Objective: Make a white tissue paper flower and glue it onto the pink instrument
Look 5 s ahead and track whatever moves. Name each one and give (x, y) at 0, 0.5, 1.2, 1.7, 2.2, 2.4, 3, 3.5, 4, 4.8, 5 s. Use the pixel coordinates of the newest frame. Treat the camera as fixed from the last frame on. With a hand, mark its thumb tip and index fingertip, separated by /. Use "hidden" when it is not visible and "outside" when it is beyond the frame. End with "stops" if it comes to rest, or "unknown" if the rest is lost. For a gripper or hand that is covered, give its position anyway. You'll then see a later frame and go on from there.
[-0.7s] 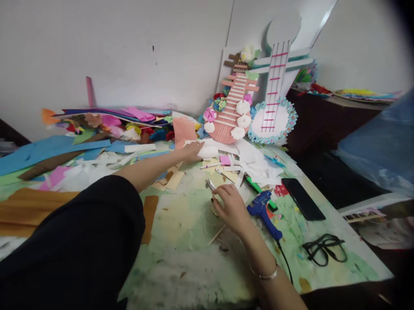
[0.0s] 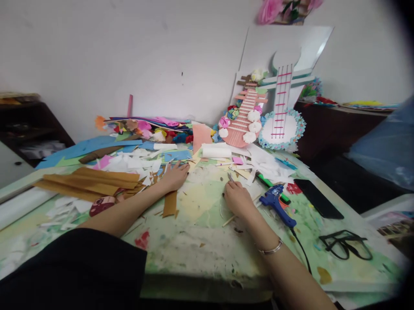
white tissue paper roll: (217, 151) (217, 151) (217, 151) (217, 151) (221, 143) (210, 142) (192, 179) (184, 179) (182, 180) (151, 158) (171, 173)
white tissue sheet: hidden hidden hidden hidden hidden hidden hidden hidden hidden (207, 178) (203, 186)
gold-handled scissors: (231, 180) (237, 183) (241, 189) stops
short brown paper strip: (170, 203) (173, 194) (166, 186) (160, 179) stops
left hand: (187, 173)/(192, 168) (181, 173)/(185, 167) (178, 169)/(182, 163) (194, 155)/(192, 150) (219, 146)/(218, 142) (212, 140)/(213, 144) (190, 169)/(200, 171) (187, 166)/(191, 168) (184, 162)/(188, 165) (144, 142)/(155, 145) (170, 156)/(180, 164)
right hand: (227, 192)/(225, 189) (222, 192)/(224, 186) (207, 194)/(206, 183) (207, 197)/(204, 186) (206, 200)/(205, 187) (207, 194)/(213, 174) (216, 166)/(214, 175) (219, 164)/(217, 175) (219, 162)/(216, 172) (221, 163)/(221, 170) (214, 169)/(217, 174)

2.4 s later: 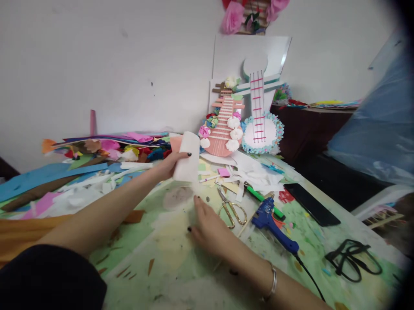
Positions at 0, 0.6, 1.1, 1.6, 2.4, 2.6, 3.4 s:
white tissue paper roll: (187, 158) (166, 212) (157, 214) (152, 218) (84, 208) (130, 216) (161, 224)
white tissue sheet: hidden hidden hidden hidden (188, 204) (185, 214) (195, 217)
left hand: (190, 156)/(193, 160) (162, 199)/(178, 198) (158, 197)/(166, 195) (147, 198)/(158, 196) (67, 186)/(93, 184) (128, 191)/(144, 198) (166, 207)/(174, 208)
right hand: (190, 226)/(195, 197) (196, 191)/(196, 199) (201, 185)/(200, 198) (199, 182)/(198, 195) (203, 182)/(204, 190) (197, 190)/(202, 194) (289, 247)/(283, 238)

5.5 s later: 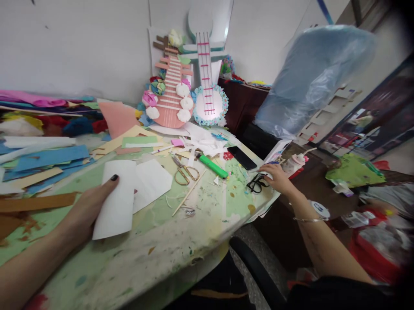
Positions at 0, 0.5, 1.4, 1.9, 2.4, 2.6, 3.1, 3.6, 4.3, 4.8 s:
white tissue paper roll: hidden (115, 200) (107, 190) (123, 192) (115, 197) (118, 200) (117, 197) (105, 196) (89, 199) (85, 203)
black-framed glasses: (258, 183) (258, 184) (209, 139) stops
right hand: (266, 176)/(261, 173) (262, 179)/(256, 180) (161, 144)/(165, 149) (124, 182)/(139, 178) (128, 181)/(139, 176) (127, 190)/(128, 177) (135, 171)/(138, 170) (158, 156)/(161, 166) (154, 158)/(154, 160) (154, 157)/(151, 159)

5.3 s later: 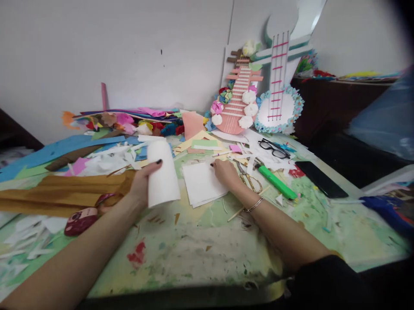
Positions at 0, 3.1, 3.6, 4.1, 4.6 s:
white tissue paper roll: (162, 173) hidden hidden (199, 181) (191, 190)
white tissue sheet: (204, 183) (212, 167) stops

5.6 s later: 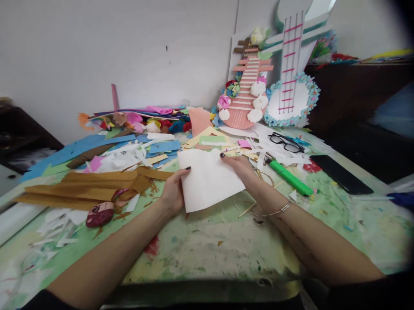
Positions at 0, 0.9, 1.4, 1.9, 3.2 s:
white tissue paper roll: (190, 181) (185, 182) (164, 170) hidden (196, 140)
white tissue sheet: hidden hidden (225, 155) (219, 160) (216, 179)
left hand: (191, 169)/(196, 166) (188, 166)/(189, 162) (155, 154)/(155, 151) unknown
right hand: (222, 154)/(226, 165) (226, 153)/(233, 164) (248, 137)/(252, 150) (230, 139)/(223, 150) (225, 170)/(227, 158)

